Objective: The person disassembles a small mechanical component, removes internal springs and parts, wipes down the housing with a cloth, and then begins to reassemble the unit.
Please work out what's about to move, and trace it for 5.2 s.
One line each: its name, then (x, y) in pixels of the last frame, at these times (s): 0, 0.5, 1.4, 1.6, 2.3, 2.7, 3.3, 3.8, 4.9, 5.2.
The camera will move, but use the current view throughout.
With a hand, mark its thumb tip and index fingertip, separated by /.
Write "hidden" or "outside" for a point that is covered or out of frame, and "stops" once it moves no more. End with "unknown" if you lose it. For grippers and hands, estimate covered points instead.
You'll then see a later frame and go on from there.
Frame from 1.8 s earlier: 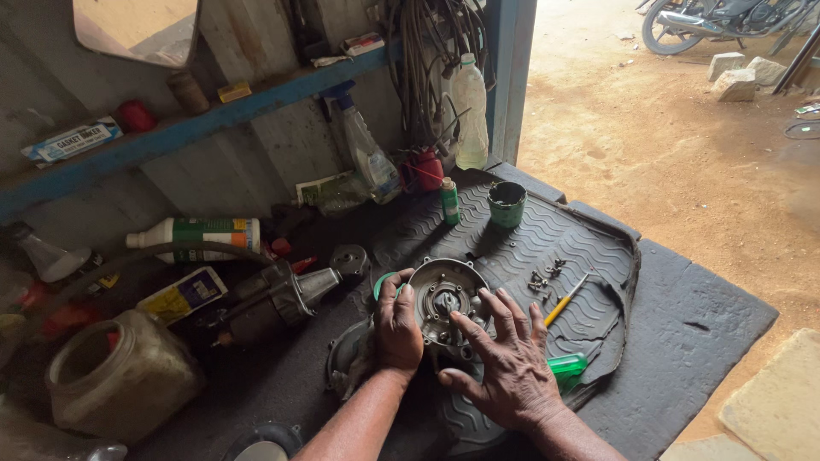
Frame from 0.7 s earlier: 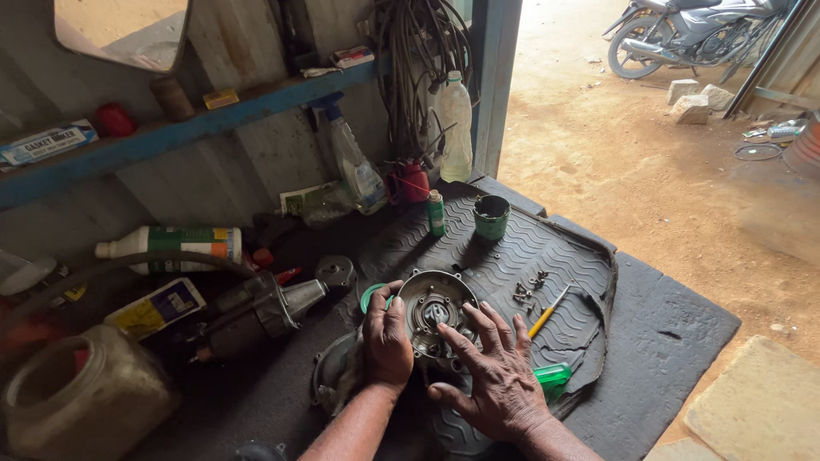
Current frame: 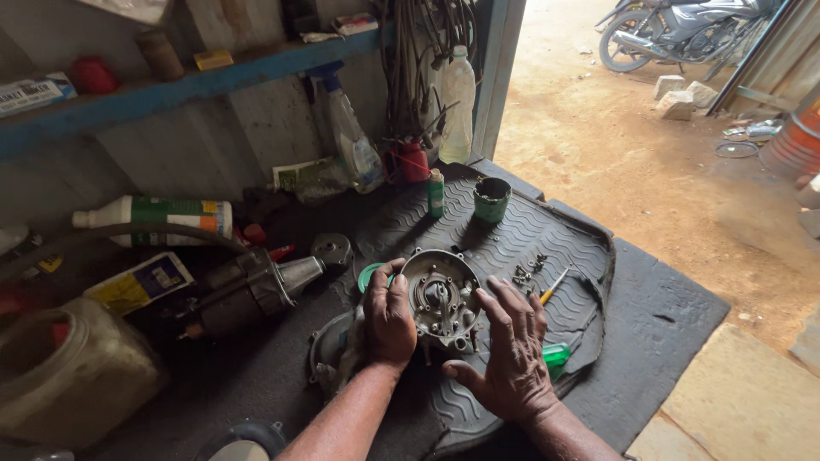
round metal housing: (437, 296) (437, 297) (436, 298) (432, 298) (434, 302) (434, 302) (434, 302) (434, 302) (394, 367) (396, 367)
small green spray can: (436, 193) (436, 193) (436, 193) (436, 193) (436, 193) (419, 195) (408, 217) stops
left hand: (398, 279)/(404, 265) (399, 281)/(405, 267) (395, 301)/(387, 283) (406, 311)/(384, 291) (365, 380)/(353, 359) (370, 391)/(362, 372) (361, 399)/(358, 381) (473, 388)/(482, 366) (310, 406)/(318, 392) (308, 415)/(317, 395)
right hand: (442, 370)/(484, 290) (432, 402)/(456, 303) (444, 370)/(476, 296) (444, 368)/(468, 299) (453, 216)/(452, 191) (435, 218)/(444, 212) (520, 279)/(508, 279) (491, 372)/(487, 377) (440, 356)/(446, 328) (441, 343)/(439, 319)

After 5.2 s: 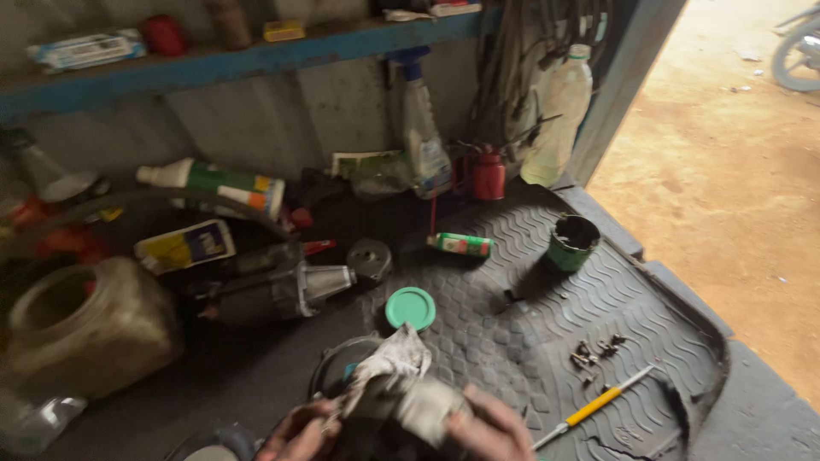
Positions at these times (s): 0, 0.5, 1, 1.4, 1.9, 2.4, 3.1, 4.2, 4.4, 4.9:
round metal housing: (404, 420) (478, 354) (501, 353) stops
small coil spring: hidden hidden hidden hidden hidden hidden outside (462, 374) (489, 353) (498, 358)
small dark metal sleeve: hidden hidden hidden hidden hidden (621, 363) (503, 447) (528, 418) (518, 393) (517, 383)
left hand: (310, 425)/(324, 406) (361, 369)/(362, 360) (373, 370)/(371, 359) (369, 369)/(368, 362) (373, 373)/(378, 358) (384, 372)/(384, 354) outside/(446, 454) (445, 367)/(460, 345) (457, 339)/(466, 332) (490, 361)/(498, 346)
right hand: (463, 404)/(468, 372) (529, 350)/(532, 323) (609, 376)/(610, 338) (578, 294)/(573, 282) (555, 281)/(564, 272) (643, 372)/(638, 348) outside/(509, 431) (542, 440)/(537, 412) (530, 408)/(525, 380) (534, 395)/(526, 368)

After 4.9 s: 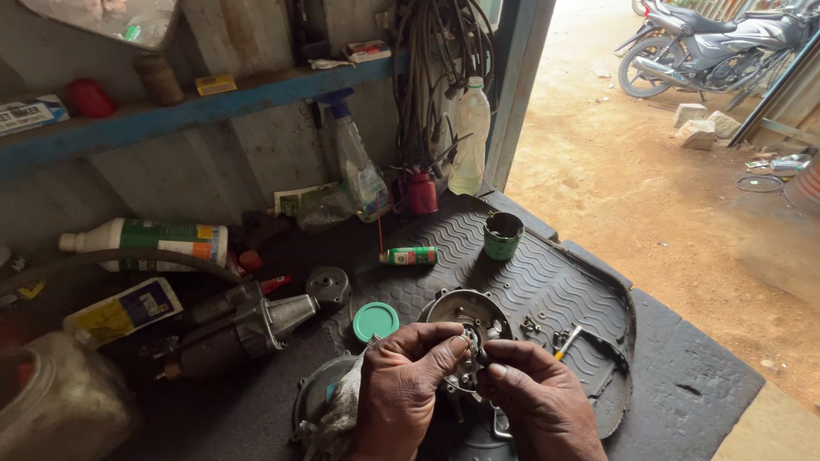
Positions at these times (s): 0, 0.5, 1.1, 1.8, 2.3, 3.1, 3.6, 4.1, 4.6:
yellow-handled metal tool: (560, 353) (560, 353) (560, 353) (560, 353) (558, 358) (515, 314) (466, 326) stops
small coil spring: (466, 339) (478, 356) (487, 378) (591, 401) (596, 390) (591, 394) (590, 400) (571, 399) hidden
small dark metal sleeve: (484, 362) (489, 362) (491, 381) (588, 406) (593, 401) (590, 401) (588, 406) (572, 405) (507, 412)
left hand: (460, 343)/(464, 330) (473, 351)/(473, 348) (484, 367)/(480, 382) (503, 442)/(495, 433) (554, 394)/(545, 389) (485, 311)/(494, 315) (450, 328)/(450, 324) (434, 328)/(441, 323) (437, 327)/(443, 320)
right hand: (501, 368)/(490, 349) (504, 379)/(501, 356) (504, 391)/(497, 372) (602, 417)/(603, 399) (604, 416)/(607, 398) (600, 415)/(605, 397) (596, 417)/(600, 400) (585, 415)/(582, 398) (513, 421)/(507, 406)

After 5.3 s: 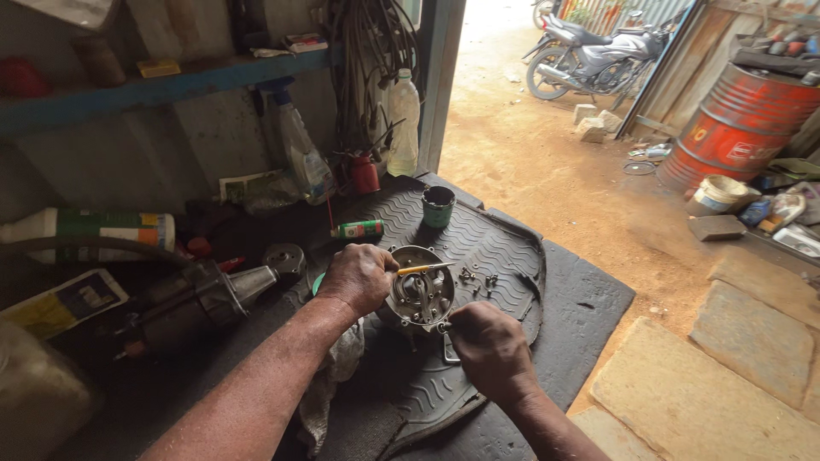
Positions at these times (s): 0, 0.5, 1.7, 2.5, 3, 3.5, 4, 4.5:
right hand: (451, 324)/(454, 322) (447, 329)/(447, 310) (460, 342)/(456, 321) (459, 327)/(460, 322) (443, 330)/(445, 324) (445, 336)/(452, 335) (432, 329)/(454, 332) (438, 337)/(447, 332)

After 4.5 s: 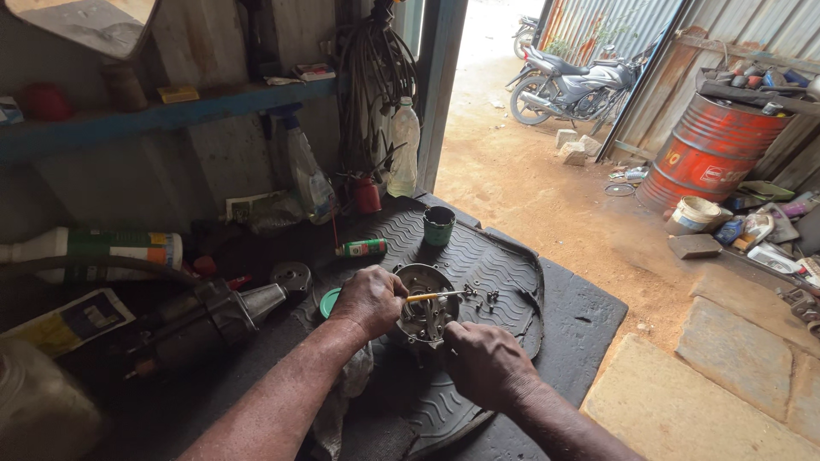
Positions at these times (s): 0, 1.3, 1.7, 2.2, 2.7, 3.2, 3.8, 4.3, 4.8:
right hand: (445, 351)/(453, 346) (435, 347)/(449, 342) (436, 348)/(457, 359) (437, 348)/(455, 343) (438, 348)/(454, 351) (437, 347)/(456, 356) (432, 340)/(447, 349) (439, 346)/(459, 361) (437, 348)/(455, 355)

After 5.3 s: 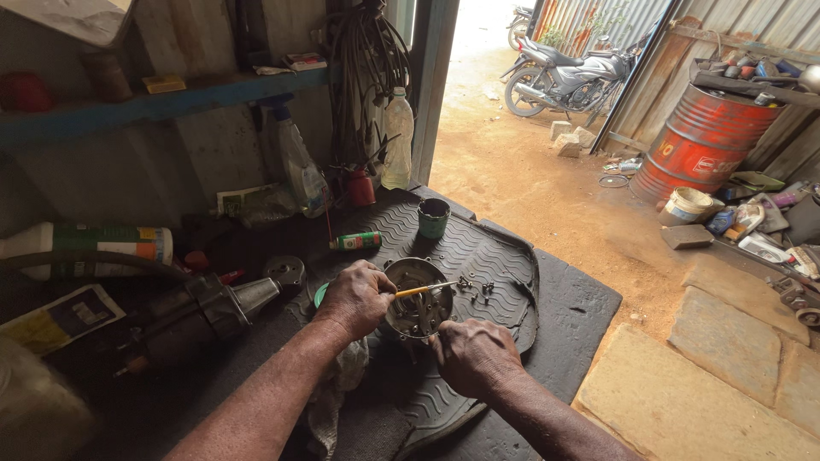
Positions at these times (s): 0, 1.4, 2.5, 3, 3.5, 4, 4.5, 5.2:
yellow-handled metal tool: (410, 292) (505, 325) (473, 290) hidden hidden hidden hidden hidden
left hand: (392, 297)/(392, 292) (412, 301)/(372, 267) (410, 297)/(366, 286) (409, 297)/(361, 286) (415, 300)/(375, 285) (411, 293)/(368, 284) stops
right hand: (430, 337)/(450, 346) (488, 324)/(494, 290) (472, 290)/(466, 283) (427, 288)/(431, 268) (425, 290)/(428, 270) (434, 283)/(421, 268) (425, 293)/(427, 271) (428, 271)/(427, 264)

